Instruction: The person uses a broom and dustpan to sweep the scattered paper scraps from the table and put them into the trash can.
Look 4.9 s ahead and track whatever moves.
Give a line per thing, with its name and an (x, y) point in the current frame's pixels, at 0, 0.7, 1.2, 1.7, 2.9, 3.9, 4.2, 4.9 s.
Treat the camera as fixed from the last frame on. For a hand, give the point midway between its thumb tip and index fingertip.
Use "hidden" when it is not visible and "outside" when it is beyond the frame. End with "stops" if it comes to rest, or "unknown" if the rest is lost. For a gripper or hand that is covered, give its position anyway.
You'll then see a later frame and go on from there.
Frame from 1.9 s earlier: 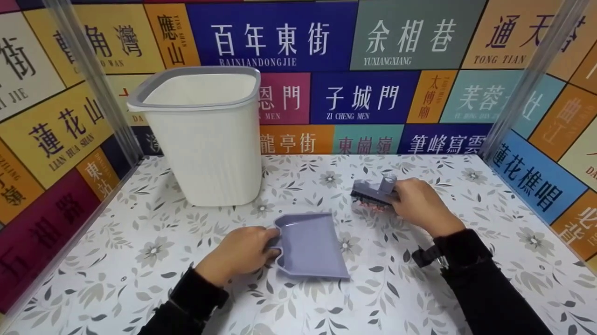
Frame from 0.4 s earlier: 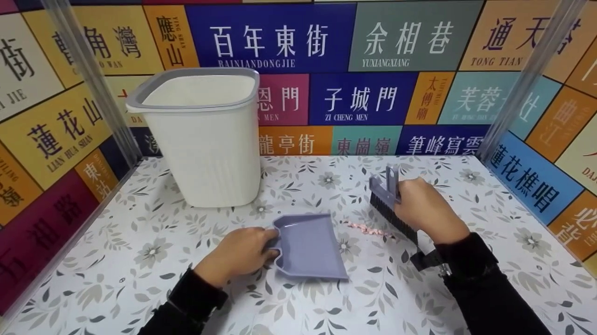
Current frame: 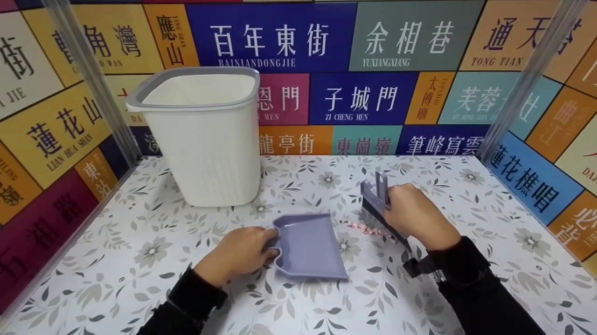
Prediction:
purple hand broom with black bristles: (382, 210) (366, 216) (361, 209) (364, 217) (371, 220) (335, 231) (323, 229) (359, 223)
pink paper scraps: (370, 231) (354, 237) (355, 244) (355, 244) (355, 244) (342, 257) (321, 265) (324, 263)
right hand: (391, 206) (373, 209) (381, 210) (385, 217) (381, 216) (350, 230) (345, 230) (368, 219)

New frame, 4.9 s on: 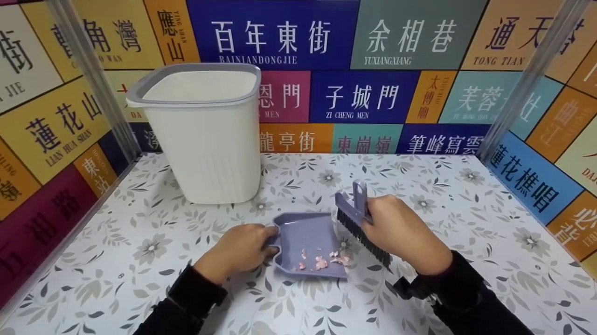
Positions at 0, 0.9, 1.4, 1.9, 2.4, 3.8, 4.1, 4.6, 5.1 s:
purple hand broom with black bristles: (359, 221) (336, 233) (354, 224) (356, 225) (330, 243) (363, 222) (369, 220) (378, 218) (378, 217)
pink paper scraps: (324, 262) (319, 264) (318, 264) (318, 264) (318, 264) (302, 265) (302, 265) (302, 265) (305, 269)
right hand: (369, 217) (342, 226) (358, 214) (363, 223) (339, 238) (376, 208) (384, 208) (392, 204) (391, 205)

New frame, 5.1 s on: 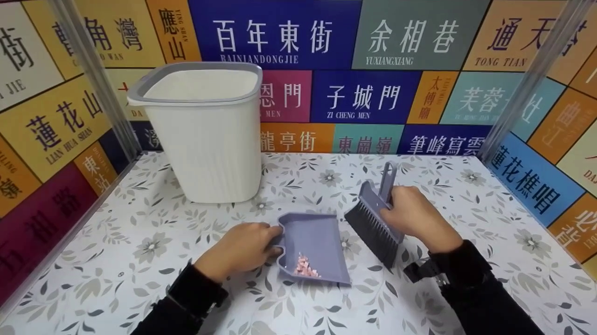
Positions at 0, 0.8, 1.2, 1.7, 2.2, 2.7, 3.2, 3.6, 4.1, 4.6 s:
purple plastic dustpan: (312, 247) (293, 221) (297, 205) (286, 163) (269, 119) (207, 80) (183, 83) (168, 82) (166, 65) (165, 55)
pink paper scraps: (305, 269) (288, 244) (292, 229) (279, 187) (260, 137) hidden hidden hidden (167, 83) (179, 93)
left hand: (287, 237) (266, 220) (266, 203) (251, 161) (231, 115) (172, 77) (145, 78) (127, 81) (124, 63) (127, 50)

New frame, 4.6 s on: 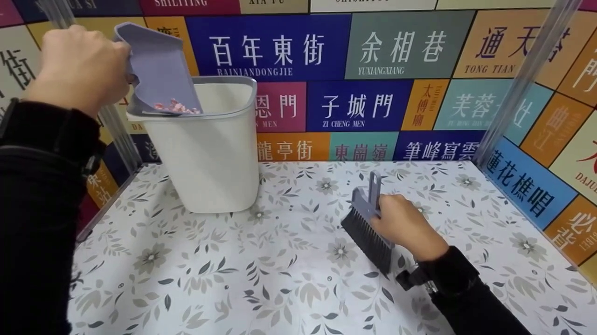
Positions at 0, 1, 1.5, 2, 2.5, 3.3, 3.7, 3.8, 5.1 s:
purple plastic dustpan: (162, 73) (189, 68) (184, 66) (169, 65) (183, 77) (218, 89) (262, 116) (272, 126) (310, 241)
left hand: (126, 69) (157, 48) (146, 51) (131, 61) (137, 89) (178, 99) (220, 119) (231, 129) (282, 232)

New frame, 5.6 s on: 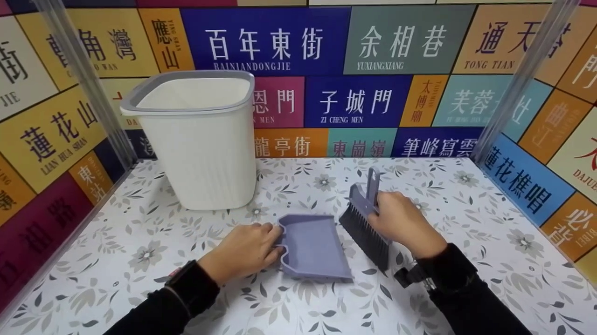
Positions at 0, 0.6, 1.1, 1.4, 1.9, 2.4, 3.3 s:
purple hand broom with black bristles: (367, 220) (366, 219) (366, 220) (362, 217) (329, 215) (313, 237) (312, 243)
right hand: (378, 208) (378, 208) (377, 208) (374, 208) (346, 214) (328, 238) (331, 246)

